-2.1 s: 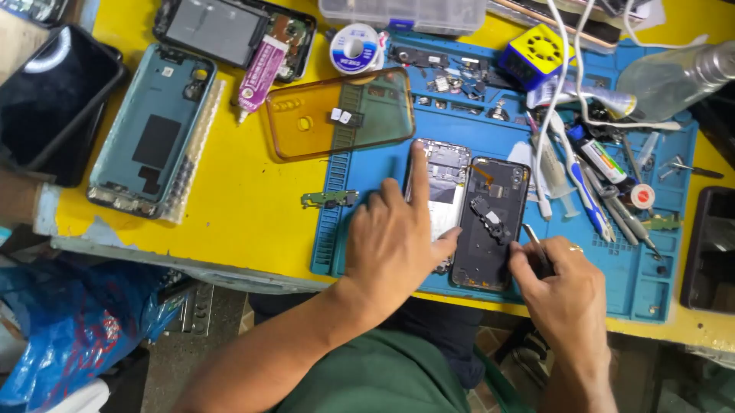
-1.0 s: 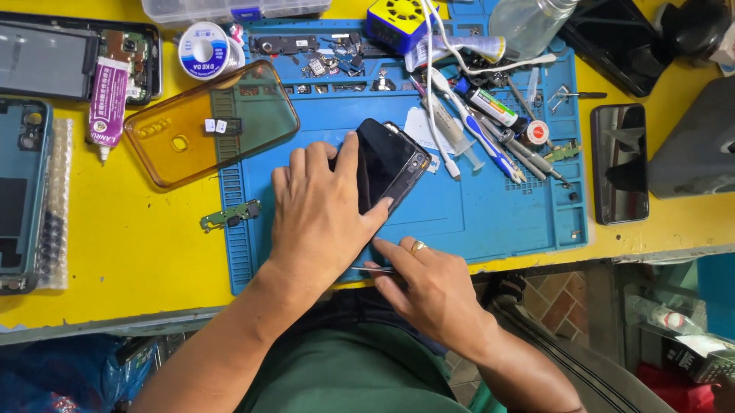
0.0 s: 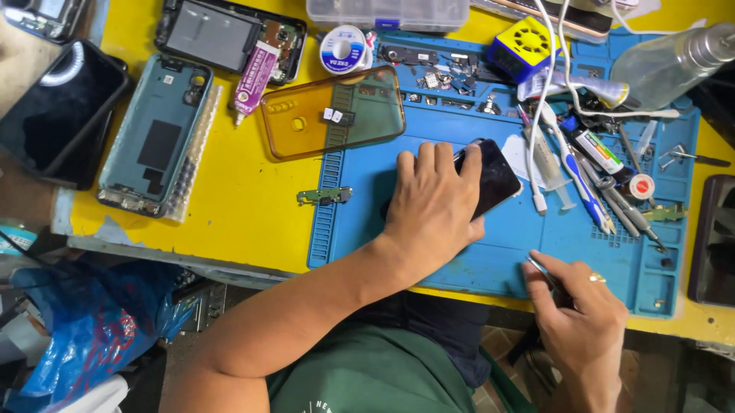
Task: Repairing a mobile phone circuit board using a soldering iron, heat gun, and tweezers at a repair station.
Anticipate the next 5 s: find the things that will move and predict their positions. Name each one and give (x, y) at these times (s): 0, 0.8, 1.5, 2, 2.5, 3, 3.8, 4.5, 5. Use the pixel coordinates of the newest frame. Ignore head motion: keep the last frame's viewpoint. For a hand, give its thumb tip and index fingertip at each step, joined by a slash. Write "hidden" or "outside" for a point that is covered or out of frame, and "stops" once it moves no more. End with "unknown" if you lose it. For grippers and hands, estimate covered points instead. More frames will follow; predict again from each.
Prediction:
black-screen smartphone: (480, 181) (327, 119) (317, 117) stops
metal tweezers: (549, 279) (516, 215) stops
small green circuit board: (325, 196) (325, 196) (317, 192) (378, 209) (392, 225) (409, 245) (415, 247) (426, 237) (419, 247)
small black rubber cap: hidden hidden hidden hidden (387, 212) (375, 186) stops
left hand: (482, 222)/(473, 145) (332, 158)/(348, 78) (321, 156)/(325, 94) (360, 194)/(358, 193) (372, 198)/(359, 211) (394, 251)/(390, 226) (397, 237)/(388, 235) (410, 234)/(413, 226) (407, 253)/(407, 239)
right hand: (529, 269)/(533, 255) (512, 216)/(513, 198) (344, 200)/(329, 183) (392, 206)/(381, 199) (418, 232)/(405, 223) (423, 249)/(421, 243) (429, 253)/(426, 248) (464, 255)/(452, 237) (607, 180)/(614, 164)

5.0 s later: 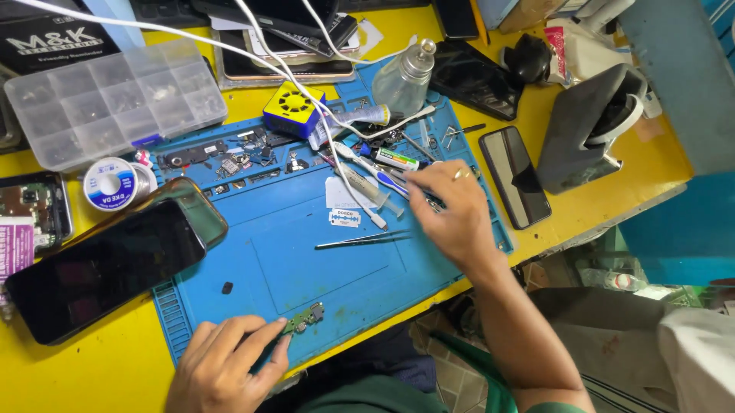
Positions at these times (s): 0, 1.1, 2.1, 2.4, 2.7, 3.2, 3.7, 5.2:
small green circuit board: (302, 320) (298, 324) (289, 320) (288, 321) (289, 322) (286, 321) (284, 320) (293, 313)
flux syringe with pink tip: (367, 188) (435, 194) (339, 332) (302, 327) (307, 330) (303, 329) (315, 333) (409, 207)
left hand: (287, 339)/(279, 326) (282, 333)/(278, 327) (263, 321)/(255, 339) (261, 325)/(252, 344) (265, 326)/(252, 345) (260, 321)/(249, 346) (253, 319)/(254, 336) (272, 322)/(266, 317)
right hand: (409, 188)/(405, 174) (468, 224)/(472, 197) (339, 287)/(373, 320) (324, 309)/(350, 357) (324, 312)/(353, 353) (298, 307)/(350, 336) (305, 324)/(351, 345) (381, 194)/(390, 196)

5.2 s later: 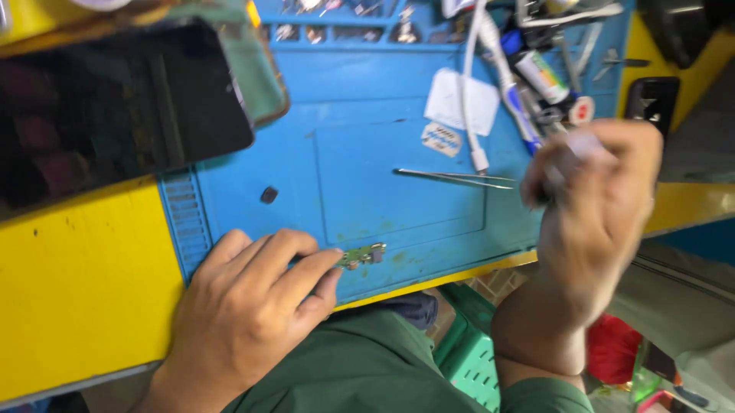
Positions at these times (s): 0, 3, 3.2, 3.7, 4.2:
metal tweezers: (455, 178) (202, 263) (236, 249) (282, 260) (288, 373)
small green circuit board: (358, 256) (374, 261) stops
flux syringe with pink tip: (568, 166) (534, 174) stops
black heat gun: hidden outside (698, 351) (569, 374) (528, 316)
left hand: (335, 264)/(331, 258) (241, 276)/(251, 250) (258, 316)/(288, 259) (292, 311)/(329, 261) (324, 347)/(321, 339)
right hand: (597, 150)/(569, 146) outside outside/(713, 314) (620, 409)/(622, 374) (570, 352)/(570, 325)

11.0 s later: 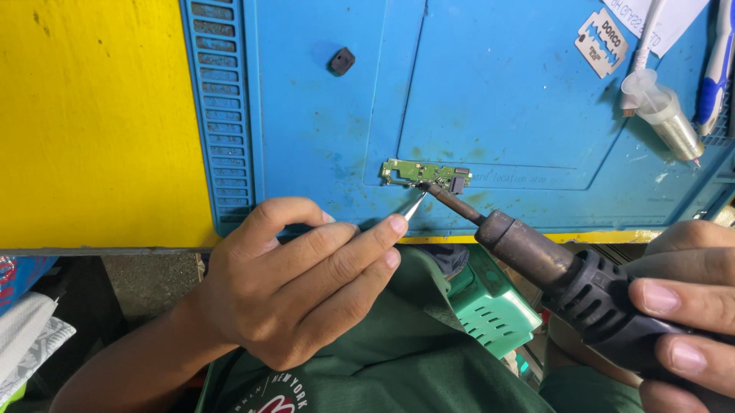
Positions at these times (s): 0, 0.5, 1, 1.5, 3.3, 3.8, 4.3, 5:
metal tweezers: (404, 215) (405, 215) (406, 216) (408, 231) hidden outside stops
small green circuit board: (426, 176) (426, 176) (426, 176) (426, 176) (426, 176) (426, 176) (426, 176) (455, 172)
flux syringe with pink tip: (665, 117) (665, 117) (665, 117) (665, 117) (665, 117) (665, 117) (665, 117) (684, 238)
tiny metal charging port: (424, 187) (424, 187) (424, 190) (430, 205) hidden outside stops
left hand: (378, 278)/(392, 256) (379, 283)/(394, 257) (379, 282)/(393, 258) (377, 299)/(393, 278) unknown

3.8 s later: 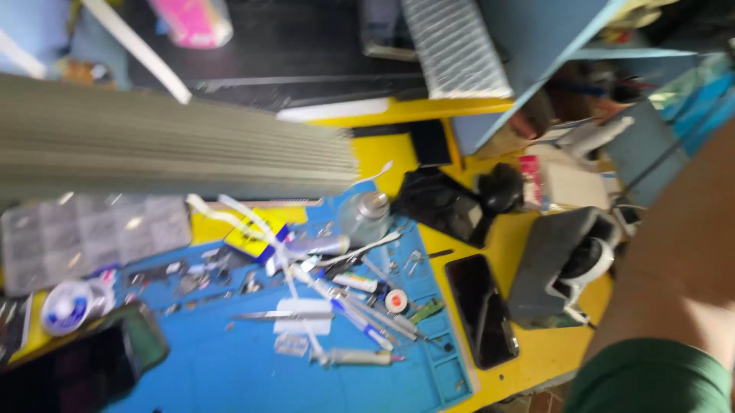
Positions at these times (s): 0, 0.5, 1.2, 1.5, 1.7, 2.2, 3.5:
flux syringe with pink tip: (358, 358) (358, 358) outside outside outside outside outside

